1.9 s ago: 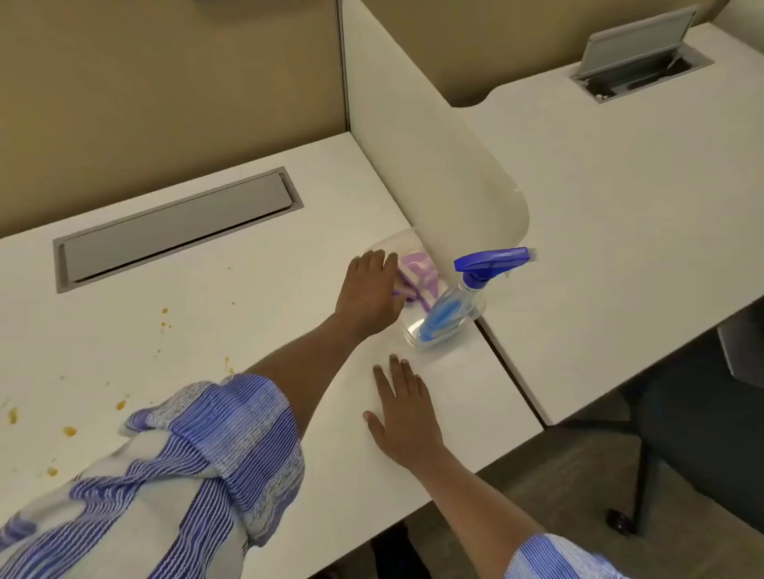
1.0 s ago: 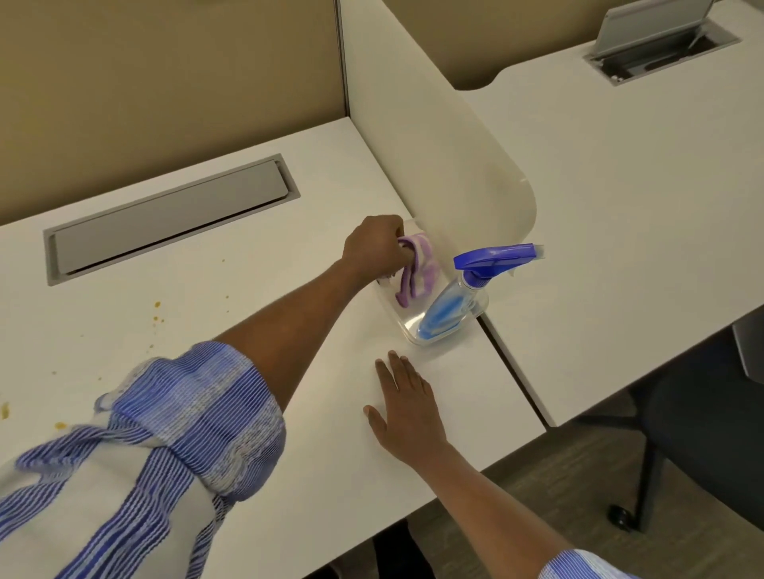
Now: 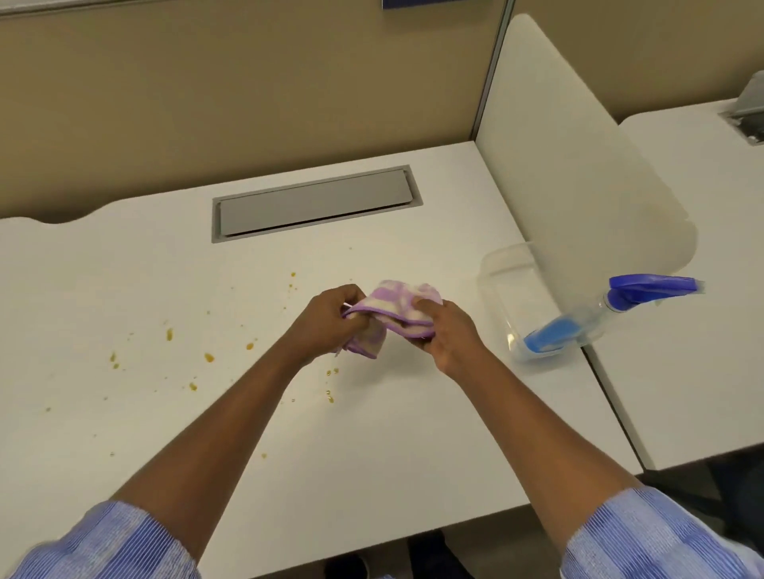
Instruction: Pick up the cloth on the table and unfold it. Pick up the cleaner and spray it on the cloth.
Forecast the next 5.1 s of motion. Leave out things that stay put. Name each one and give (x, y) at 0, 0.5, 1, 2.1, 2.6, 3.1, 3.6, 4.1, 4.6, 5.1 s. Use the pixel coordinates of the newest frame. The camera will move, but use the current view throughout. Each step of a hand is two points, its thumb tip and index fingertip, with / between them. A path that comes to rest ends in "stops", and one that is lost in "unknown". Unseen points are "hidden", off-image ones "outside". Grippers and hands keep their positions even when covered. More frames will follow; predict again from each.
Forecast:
purple and yellow cloth: (392, 313) (337, 320) (340, 280) (414, 324) (437, 329) (384, 296) (244, 310) (140, 346) (95, 357) (77, 349)
blue spray cleaner bottle: (593, 315) (593, 315) (593, 315) (593, 315) (591, 316) (616, 220) (327, 376) (242, 385) (210, 409) (226, 434)
left hand: (366, 319)/(364, 318) (353, 291)/(367, 279) (320, 269)/(357, 269) (386, 288)/(420, 288) (409, 287)/(444, 292) (331, 251)/(382, 253) (183, 276)/(257, 260) (73, 310)/(161, 280) (17, 319)/(132, 289) outside/(73, 292)
right hand: (412, 300)/(411, 300) (344, 224)/(332, 251) (327, 335)/(328, 297) (573, 329)/(592, 349) (592, 286)/(654, 288) (613, 173)/(642, 152) (257, 308)/(285, 319) (145, 322)/(182, 329) (108, 364)/(143, 360) (150, 386)/(186, 388)

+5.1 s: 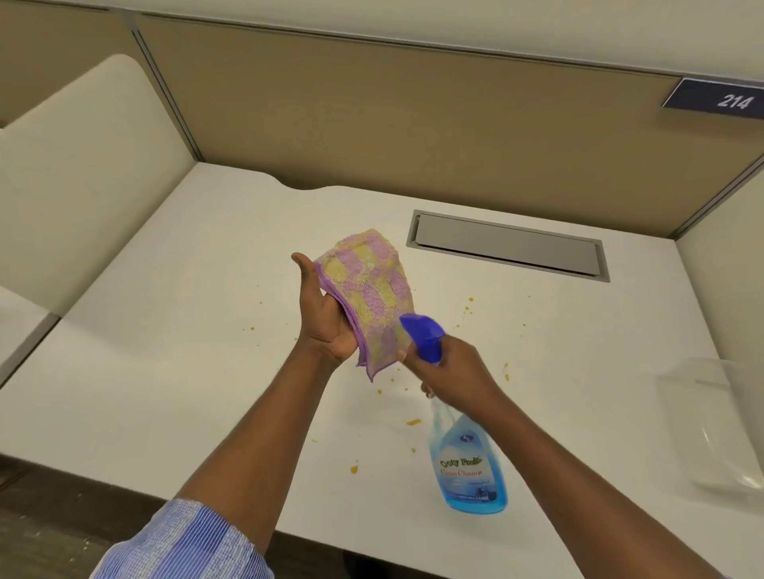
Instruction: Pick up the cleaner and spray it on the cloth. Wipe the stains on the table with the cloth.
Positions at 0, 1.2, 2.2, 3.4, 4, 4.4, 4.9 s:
purple and yellow cloth: (369, 298) (504, 339) (576, 397) (544, 433) (572, 479) (587, 460) (530, 418)
blue spray cleaner bottle: (456, 420) (658, 460) (761, 511) outside stops
left hand: (305, 257)/(363, 252) (455, 283)/(505, 295) (539, 325)/(591, 351) (515, 420)/(498, 398) (522, 518)/(504, 489) (486, 540)/(483, 489) (484, 539)/(482, 488)
right hand: (400, 351)/(418, 364) (703, 408)/(735, 402) outside (568, 432)/(562, 405) (601, 458)/(633, 441) (559, 449)/(593, 429) (508, 410)/(525, 380)

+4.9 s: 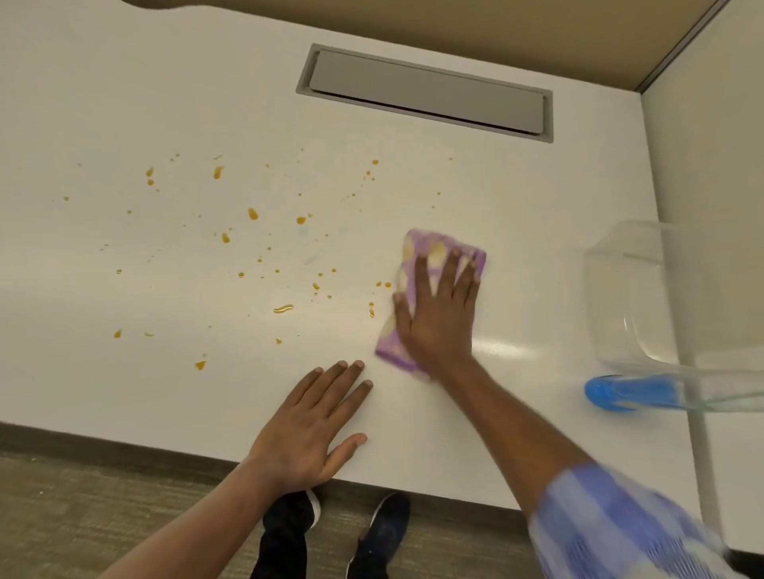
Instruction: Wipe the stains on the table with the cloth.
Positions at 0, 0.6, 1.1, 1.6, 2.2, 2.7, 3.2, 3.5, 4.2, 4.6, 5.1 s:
purple and yellow cloth: (430, 301) (419, 271) (449, 186) (465, 198) (457, 265) (457, 313) (358, 339) (351, 240) (297, 267) (357, 270) (294, 362)
left hand: (358, 431)/(363, 379) (359, 433)/(362, 376) (357, 430)/(361, 377) (359, 430)/(362, 377) (360, 429)/(362, 376) (328, 443)/(318, 401) (79, 338)/(48, 325) (84, 342)/(61, 329) stops
right hand: (404, 292)/(430, 257) (391, 262)/(401, 224) (423, 178)/(434, 148) (433, 190)/(457, 168) (428, 253)/(438, 220) (430, 298)/(428, 268) (332, 329)/(322, 290) (318, 224)/(341, 191) (262, 256)/(275, 216) (326, 262)/(329, 228) (274, 372)/(250, 335)

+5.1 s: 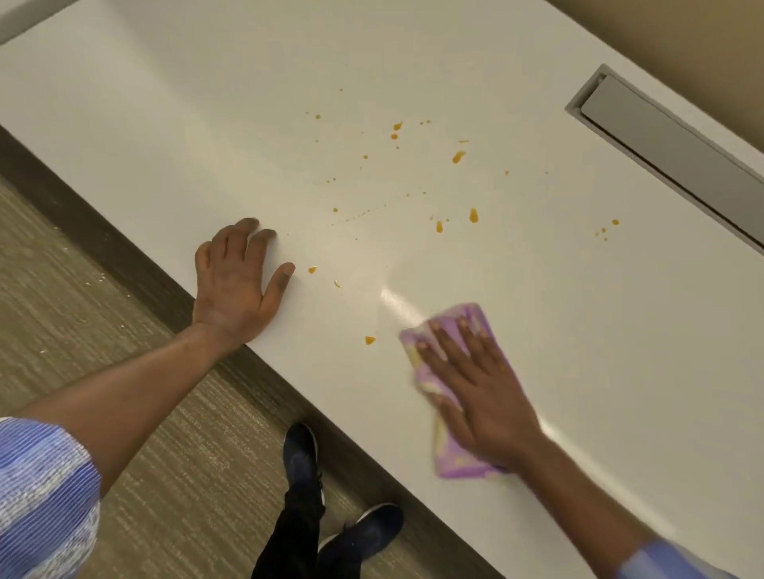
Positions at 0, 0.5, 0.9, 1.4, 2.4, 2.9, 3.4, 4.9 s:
purple and yellow cloth: (460, 389) (366, 354) (381, 244) (401, 257) (334, 253) (295, 219) (345, 87) (371, 164)
left hand: (285, 263)/(265, 238) (286, 261)/(266, 239) (286, 262)/(266, 242) (217, 197)/(196, 183) (225, 200)/(200, 184) (227, 203)/(199, 186) (225, 198)/(194, 184) (297, 83)/(286, 67)
right hand: (434, 386)/(426, 337) (337, 356)/(334, 303) (349, 221)/(381, 180) (375, 232)/(390, 193) (314, 256)/(300, 214) (265, 216)/(267, 173) (323, 68)/(337, 37) (351, 153)/(367, 114)

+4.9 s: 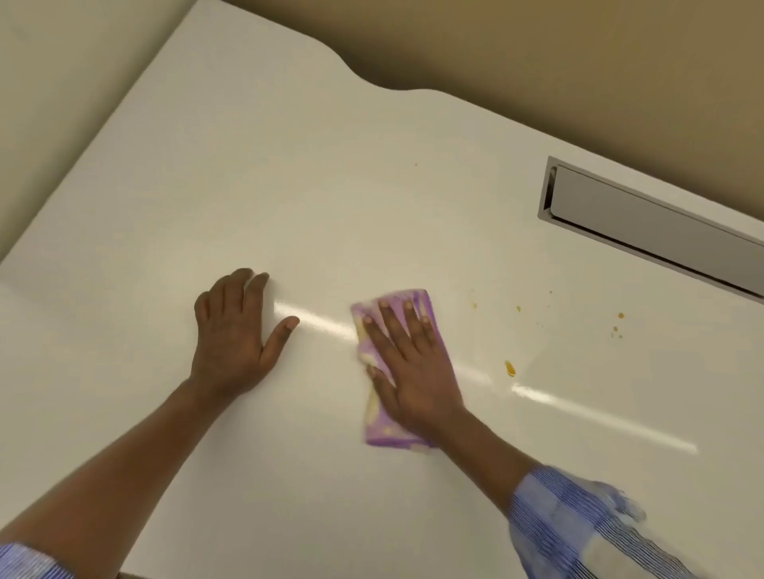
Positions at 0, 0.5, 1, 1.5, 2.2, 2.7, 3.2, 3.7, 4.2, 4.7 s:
purple and yellow cloth: (400, 368) (394, 299) (420, 185) (454, 249) (499, 354) (564, 441) (606, 483) (586, 414) (545, 305) (565, 283)
left hand: (290, 312)/(260, 282) (293, 315)/(262, 279) (293, 315)/(263, 278) (294, 315)/(263, 278) (307, 322)/(274, 280) (450, 495)/(419, 432) (447, 494)/(419, 431) (451, 494)/(419, 432) stops
right hand: (373, 359)/(372, 312) (369, 285)/(374, 242) (399, 161)/(415, 133) (433, 231)/(443, 199) (477, 332)/(492, 296) (538, 420)/(548, 378) (580, 461)/(581, 417) (565, 393)/(570, 351) (527, 285)/(539, 250) (550, 262)/(559, 233)

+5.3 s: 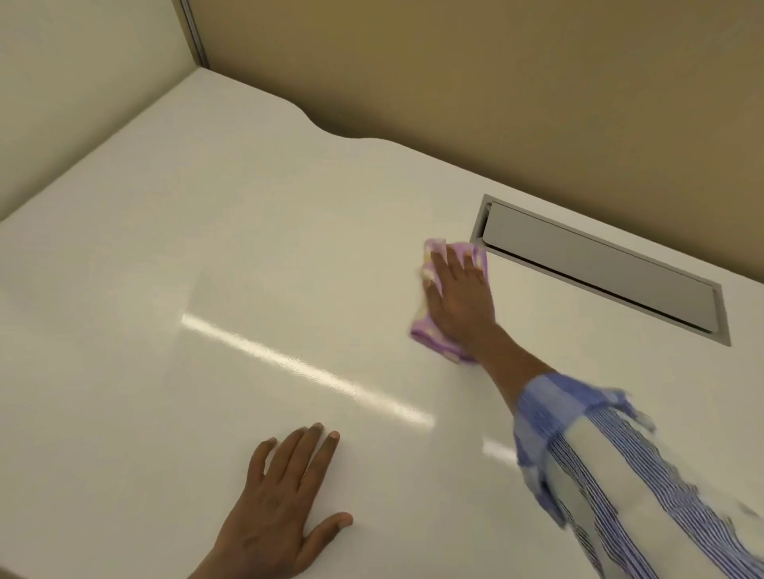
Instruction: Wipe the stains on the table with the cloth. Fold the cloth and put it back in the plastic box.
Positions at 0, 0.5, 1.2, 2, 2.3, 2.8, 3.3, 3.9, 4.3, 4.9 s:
purple and yellow cloth: (452, 298) (427, 418) (450, 533) outside (676, 540) (597, 396) outside outside outside outside
left hand: (346, 507)/(330, 436) (307, 507)/(296, 442) outside/(294, 521) outside outside outside outside outside outside outside
right hand: (430, 281)/(438, 249) (397, 410)/(388, 364) (413, 523)/(406, 468) (627, 541)/(648, 495) (635, 509)/(632, 459) (565, 379)/(573, 344) outside outside outside outside

